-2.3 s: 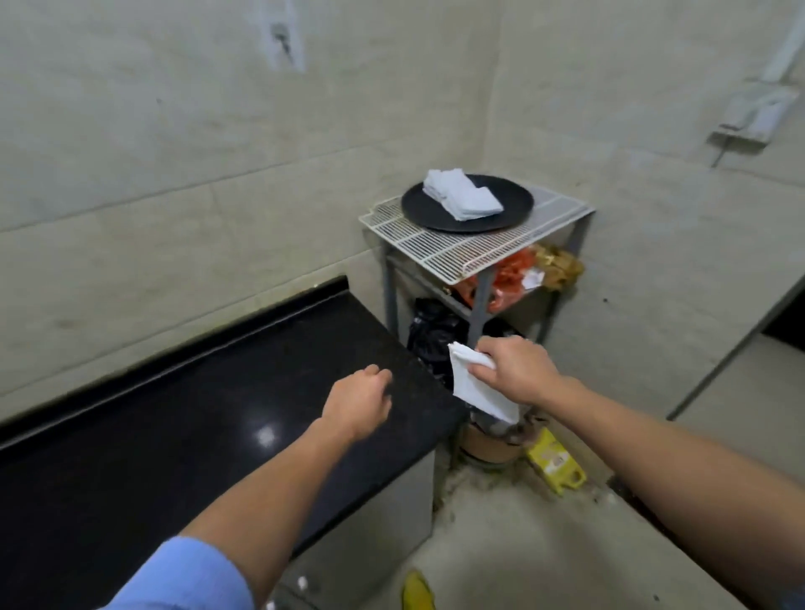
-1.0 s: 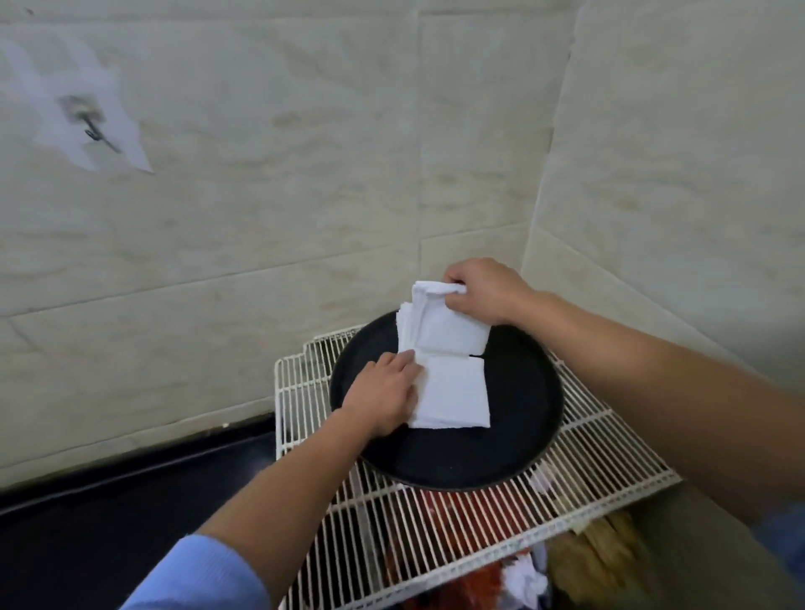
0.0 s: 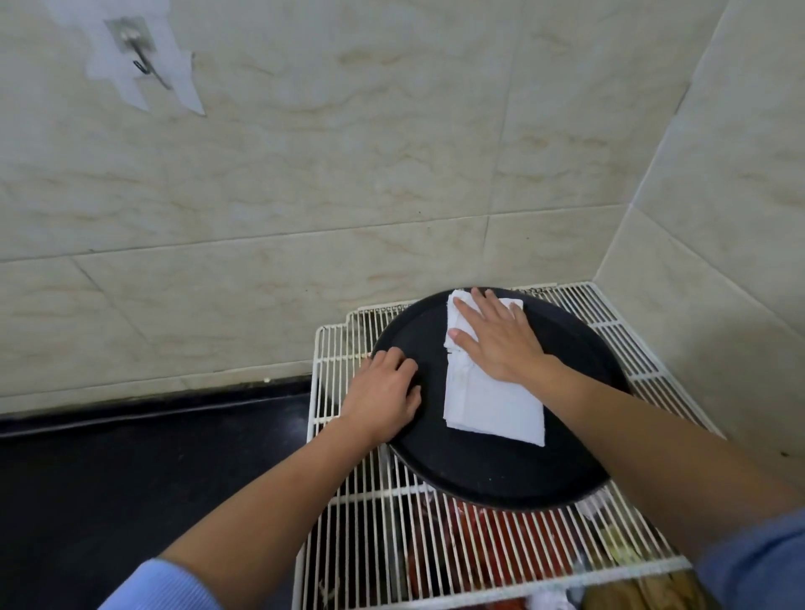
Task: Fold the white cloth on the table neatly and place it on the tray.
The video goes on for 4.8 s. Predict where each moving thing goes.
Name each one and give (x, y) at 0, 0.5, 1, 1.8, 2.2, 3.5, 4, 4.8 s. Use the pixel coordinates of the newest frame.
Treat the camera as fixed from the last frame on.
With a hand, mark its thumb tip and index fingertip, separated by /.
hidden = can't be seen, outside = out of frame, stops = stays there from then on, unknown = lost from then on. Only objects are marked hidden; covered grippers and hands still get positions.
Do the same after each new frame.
left hand: (419, 384)/(414, 368) (309, 410)/(306, 400) outside unknown
right hand: (454, 329)/(458, 297) (392, 333)/(401, 327) outside unknown

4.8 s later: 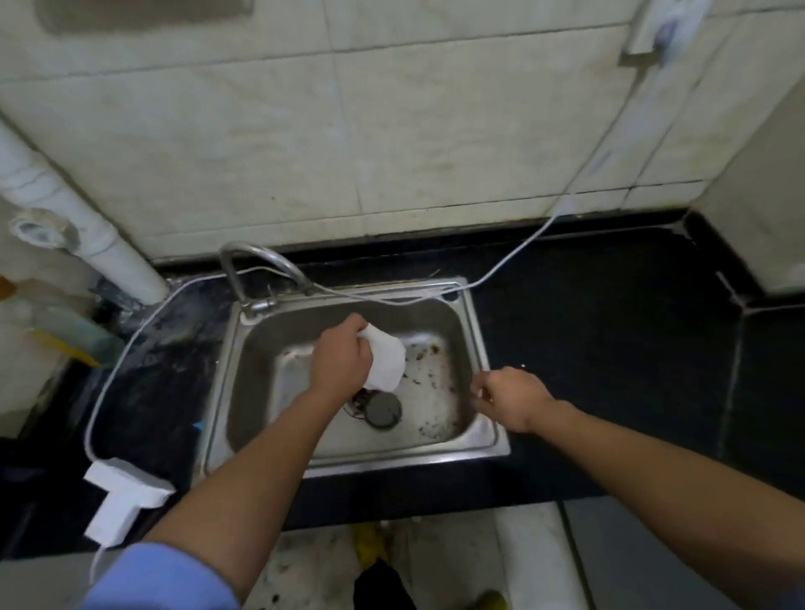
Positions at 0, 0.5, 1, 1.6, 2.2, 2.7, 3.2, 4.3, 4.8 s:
white cloth: (381, 357) (593, 364) (591, 399) (578, 404) (608, 405) (615, 397) (601, 368) (614, 376) (631, 379)
left hand: (356, 335)/(366, 334) (578, 327)/(589, 327) (581, 397)/(577, 402) (556, 400)/(557, 406) (558, 416)/(542, 411) (607, 358)/(606, 355) (575, 346)/(574, 342) (593, 430)/(581, 420) (583, 373)/(590, 367)
right hand: (471, 401)/(472, 396) (644, 393)/(643, 388) (649, 399)/(649, 401) (624, 377)/(630, 375) (665, 384)/(673, 375) (680, 369)/(679, 362) (652, 360)/(664, 352) (681, 442)/(693, 447) (710, 398)/(699, 395)

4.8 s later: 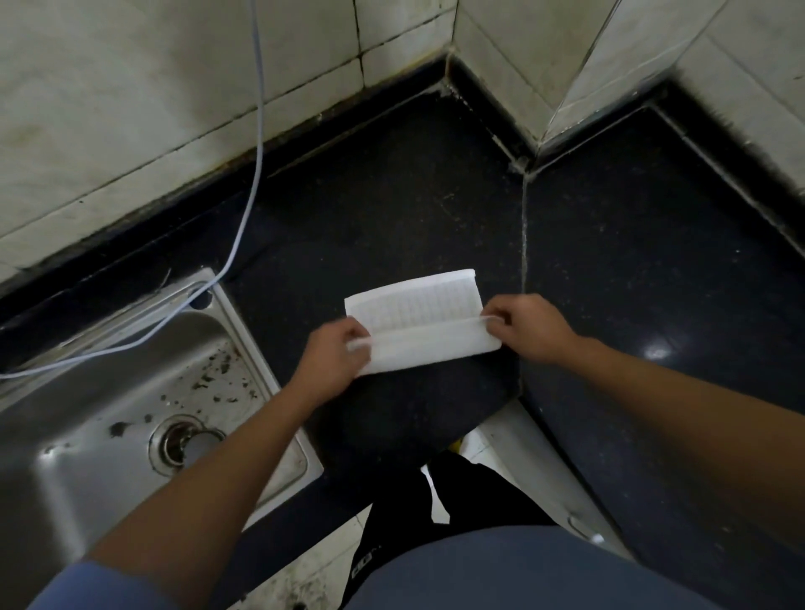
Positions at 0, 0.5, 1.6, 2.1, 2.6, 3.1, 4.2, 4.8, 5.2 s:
white cloth: (419, 327) (416, 313) (408, 318) (383, 320) (375, 324) (378, 326) (378, 334) (547, 443) outside
left hand: (364, 351)/(367, 342) (351, 303)/(343, 307) (363, 353)/(363, 319) (334, 357)/(335, 333) (307, 371)/(310, 352) (353, 350)/(353, 315) (280, 421)/(279, 399) (424, 400)/(429, 380) outside
right hand: (491, 321)/(483, 318) (467, 268)/(473, 265) (465, 305)/(469, 294) (409, 306)/(410, 289) (342, 340)/(348, 321) (405, 322)/(394, 299) (366, 325)/(364, 307) (556, 440)/(564, 420) outside

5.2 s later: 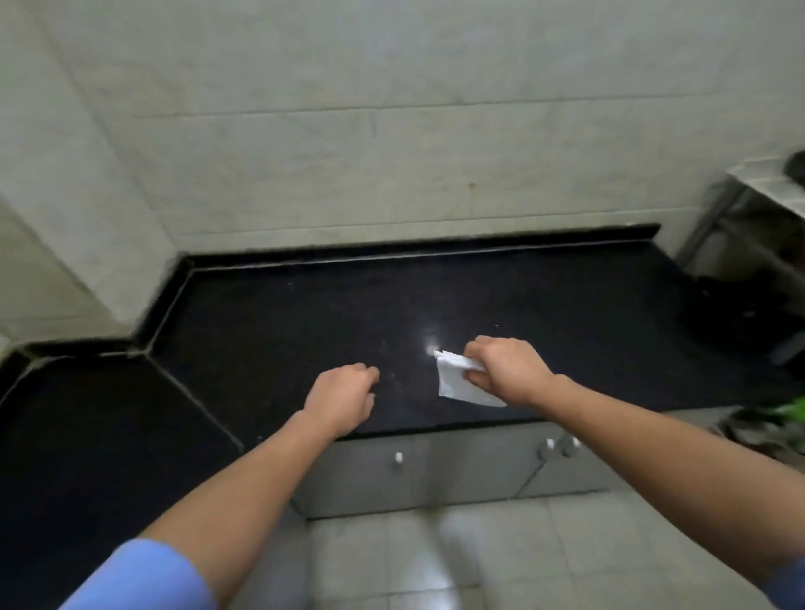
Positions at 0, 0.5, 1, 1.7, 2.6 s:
white cloth: (465, 380) outside outside outside outside
left hand: (375, 387)/(373, 376) (716, 365)/(710, 356) outside outside outside
right hand: (464, 370)/(468, 358) outside outside outside outside

